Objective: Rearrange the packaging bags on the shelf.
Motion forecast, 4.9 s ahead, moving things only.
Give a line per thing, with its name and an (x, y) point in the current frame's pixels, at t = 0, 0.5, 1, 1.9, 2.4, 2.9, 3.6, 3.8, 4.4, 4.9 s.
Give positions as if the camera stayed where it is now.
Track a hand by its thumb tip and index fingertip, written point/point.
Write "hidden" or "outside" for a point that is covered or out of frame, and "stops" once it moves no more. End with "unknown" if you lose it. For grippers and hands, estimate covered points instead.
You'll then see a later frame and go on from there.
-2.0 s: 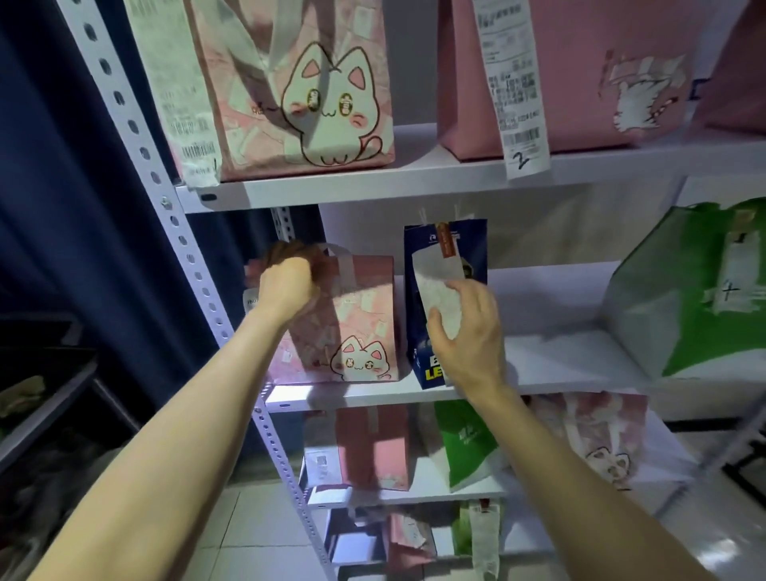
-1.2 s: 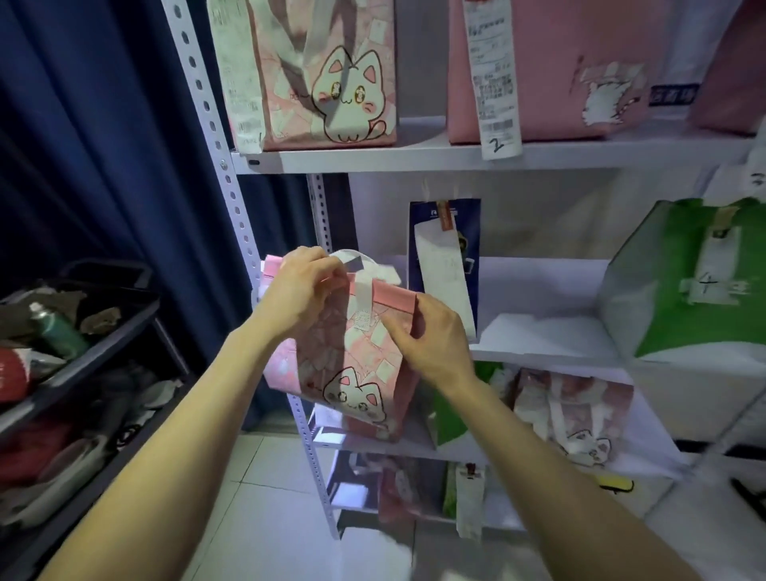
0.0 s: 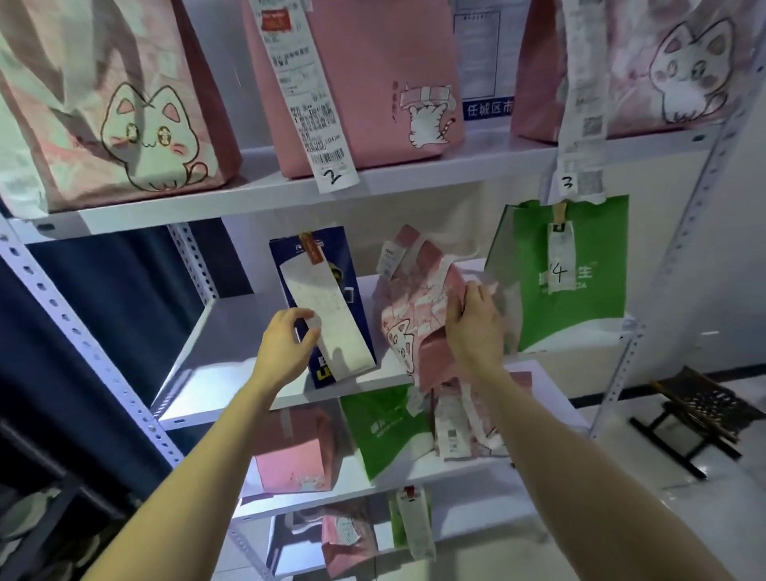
pink cat bag with small barcode label: (421, 309) (441, 301) (441, 301) (441, 301) (429, 309) (433, 300) (408, 289) (395, 292) (351, 342) (358, 503)
blue paper bag with receipt: (324, 307) (313, 308) (258, 320) (168, 335) stops
left hand: (314, 327)/(311, 314) (302, 333)/(302, 321) (257, 389)/(216, 334) (236, 364)/(225, 335) (367, 308)/(355, 279) (352, 313)/(348, 286) (361, 319)/(358, 305) (356, 349)/(341, 321) (313, 401)/(295, 383) (296, 565)/(285, 539)
right hand: (457, 289)/(458, 303) (352, 332)/(366, 301) (285, 384)/(297, 352) (316, 380)/(323, 371) (417, 373)/(452, 342) (421, 370)/(452, 322) (443, 336)/(467, 307) (427, 333)/(454, 309) (403, 366)/(415, 343) (416, 531)/(427, 483)

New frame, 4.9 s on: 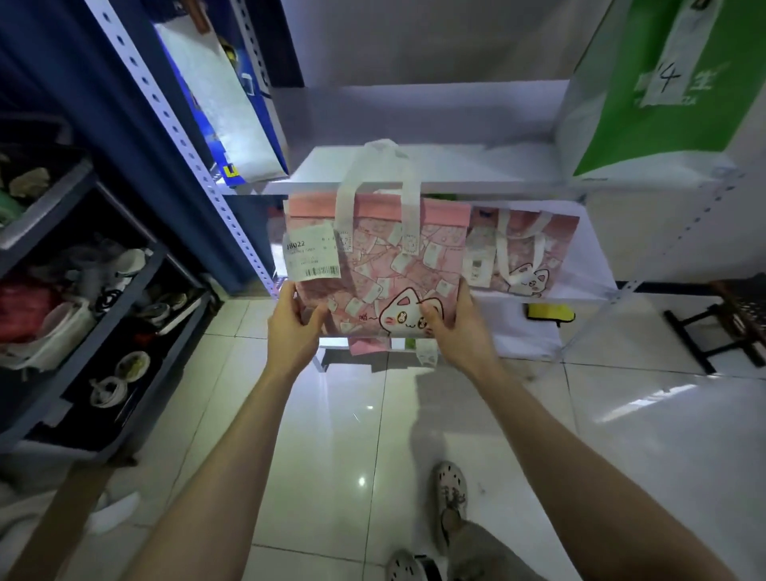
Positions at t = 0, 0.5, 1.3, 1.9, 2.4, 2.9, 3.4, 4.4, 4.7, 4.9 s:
pink cat bag with small barcode label: (378, 266) (463, 360) (517, 369) (500, 332) (492, 331) stops
green pizza bag marked 14: (664, 84) (664, 84) (664, 84) (664, 84) (664, 84) (664, 84) (664, 84) (497, 84) (407, 86) (397, 85)
left hand: (324, 306)/(316, 285) (405, 384)/(396, 360) (469, 391)/(461, 354) (459, 345)/(454, 320) (471, 392)/(470, 370) (488, 361)/(488, 347) (532, 264)/(533, 243) (467, 178)/(442, 112) (382, 180)/(362, 112) (369, 181)/(352, 113)
right hand: (424, 306)/(444, 277) (501, 400)/(508, 374) (545, 393)/(546, 377) (526, 354)/(525, 332) (521, 375)/(531, 359) (528, 347)/(534, 328) (599, 259)/(611, 239) (514, 169)/(540, 127) (427, 171)/(457, 132) (412, 173)/(444, 140)

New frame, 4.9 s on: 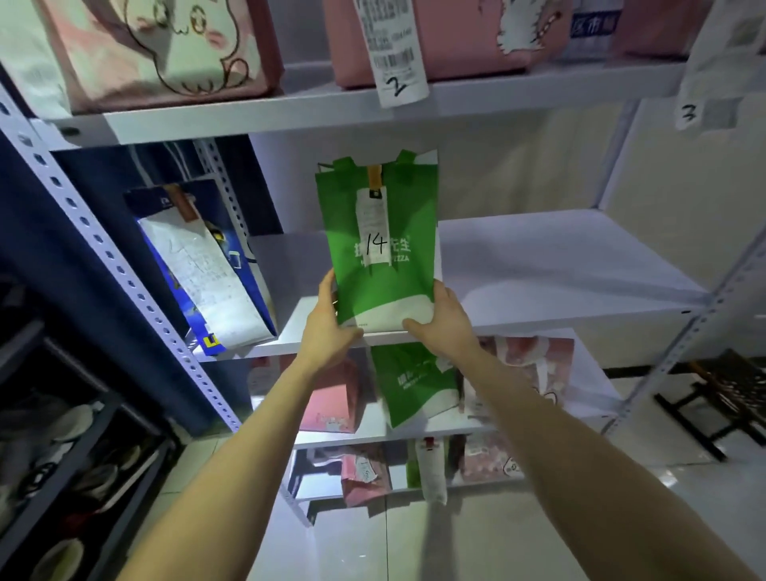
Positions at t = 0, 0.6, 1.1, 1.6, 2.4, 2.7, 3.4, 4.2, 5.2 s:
blue paper bag with receipt: (203, 266) (224, 264) (233, 261) (222, 270) stops
pink cat bag with receipt 046: (527, 374) (527, 374) (527, 374) (527, 374) (527, 374) (527, 374) (504, 370) (522, 432) (555, 248)
left hand: (359, 332)/(337, 269) (220, 341)/(182, 303) (229, 352)/(198, 295) (270, 427)/(267, 397) (399, 445)/(400, 419) (452, 446)/(448, 422) (476, 411)/(455, 388) (480, 467)/(471, 444) (549, 310)/(534, 273)
right hand: (404, 321)/(430, 284) (264, 327)/(281, 286) (256, 338)/(269, 295) (343, 415)/(342, 388) (489, 457)/(487, 441) (533, 455)/(528, 433) (539, 412)/(551, 389) (565, 477)/(568, 450) (648, 313)/(648, 263)

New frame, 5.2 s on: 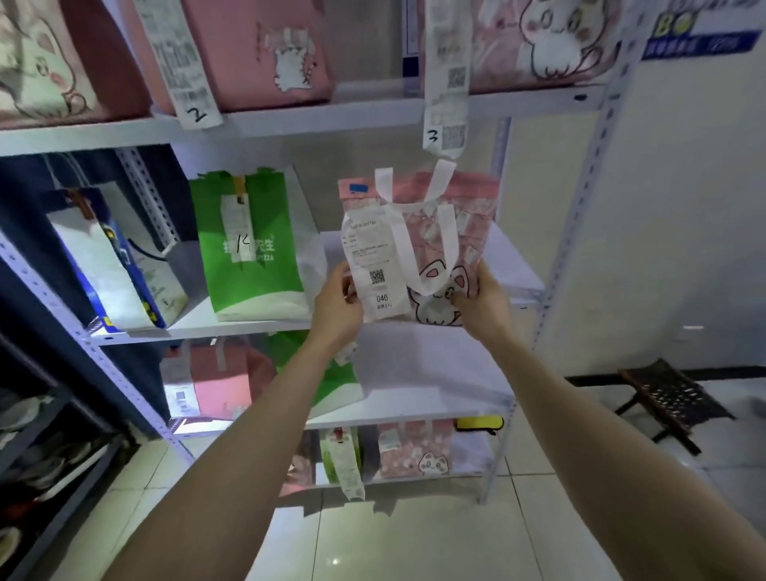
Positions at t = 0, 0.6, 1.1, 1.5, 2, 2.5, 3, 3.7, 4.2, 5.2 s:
small plain pink bag with receipt: (213, 381) (213, 381) (213, 381) (213, 381) (213, 381) (220, 379) (214, 401) (293, 466) (420, 418) (461, 366)
left hand: (370, 295)/(361, 264) (384, 288)/(375, 258) (363, 308)/(356, 281) (311, 361)/(306, 340) (176, 439)/(179, 422) (179, 396)/(164, 377) (167, 416)/(161, 404) (227, 492)/(220, 478) (369, 433)/(366, 415) (389, 448)/(382, 431)
right hand: (460, 300)/(461, 258) (468, 270)/(461, 247) (470, 286)/(489, 272) (364, 347)/(366, 336) (254, 405)/(257, 395) (242, 396)/(261, 380) (246, 412)/(247, 396) (347, 460)/(345, 447) (478, 421)/(471, 420) (473, 439)/(480, 420)

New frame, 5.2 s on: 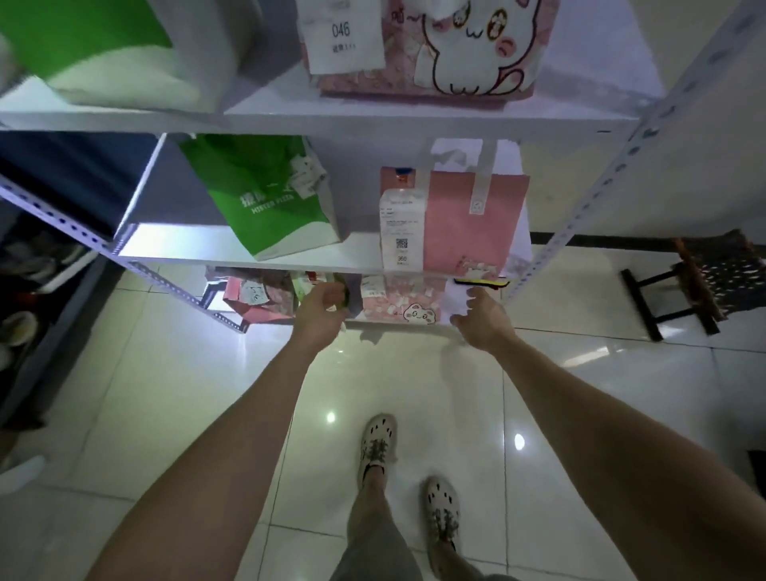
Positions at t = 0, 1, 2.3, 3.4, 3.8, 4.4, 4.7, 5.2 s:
pink cat bag with receipt 046: (429, 46) (429, 46) (429, 46) (429, 46) outside (476, 34) (597, 75) (657, 191)
pink cat bag with handwritten label: (260, 295) (260, 295) (196, 361) (306, 257) (269, 190) (233, 219) (258, 226) (362, 67)
left hand: (346, 316)/(342, 293) (181, 357)/(185, 346) (127, 345)/(126, 349) (172, 269)/(181, 255) (121, 181)/(131, 167) (76, 225)/(81, 209) (84, 229)/(90, 209) (199, 17)/(210, 11)
right hand: (455, 314)/(471, 291) (254, 355)/(272, 334) (208, 353)/(240, 330) (424, 204)/(403, 222) outside (567, 114)/(565, 118) outside outside

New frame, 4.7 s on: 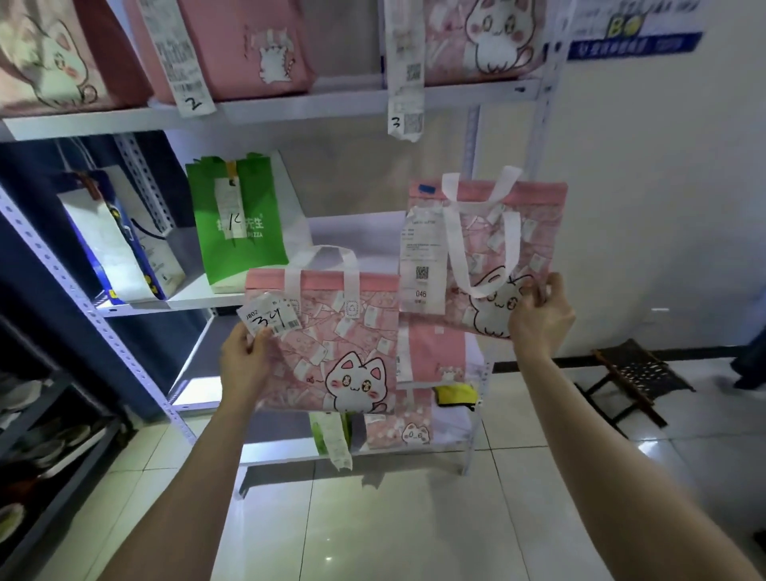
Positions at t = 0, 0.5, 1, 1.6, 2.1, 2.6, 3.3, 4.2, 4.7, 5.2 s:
pink cat bag with receipt 046: (481, 258) (524, 293) (482, 314) (474, 325) (461, 332) (425, 346) (257, 405) (198, 373) (220, 358) (213, 357)
pink cat bag with handwritten label: (323, 341) (376, 262) (405, 217) (401, 228) (401, 221) (418, 227) stops
left hand: (266, 331)/(269, 323) (328, 251)/(331, 249) (358, 204)/(360, 206) (353, 212)/(354, 216) (362, 238)/(350, 235) (350, 319)/(349, 320) (194, 458)/(202, 447) (151, 400)/(154, 399) (188, 400)/(183, 376) (203, 424)/(201, 405)
right hand: (534, 288)/(532, 286) (586, 333)/(583, 322) (542, 359)/(546, 340) (534, 364)/(534, 351) (524, 363)/(520, 353) (485, 367)/(479, 364) (319, 413)/(314, 410) (258, 390)/(250, 378) (260, 391)/(263, 379) (270, 410)/(279, 399)

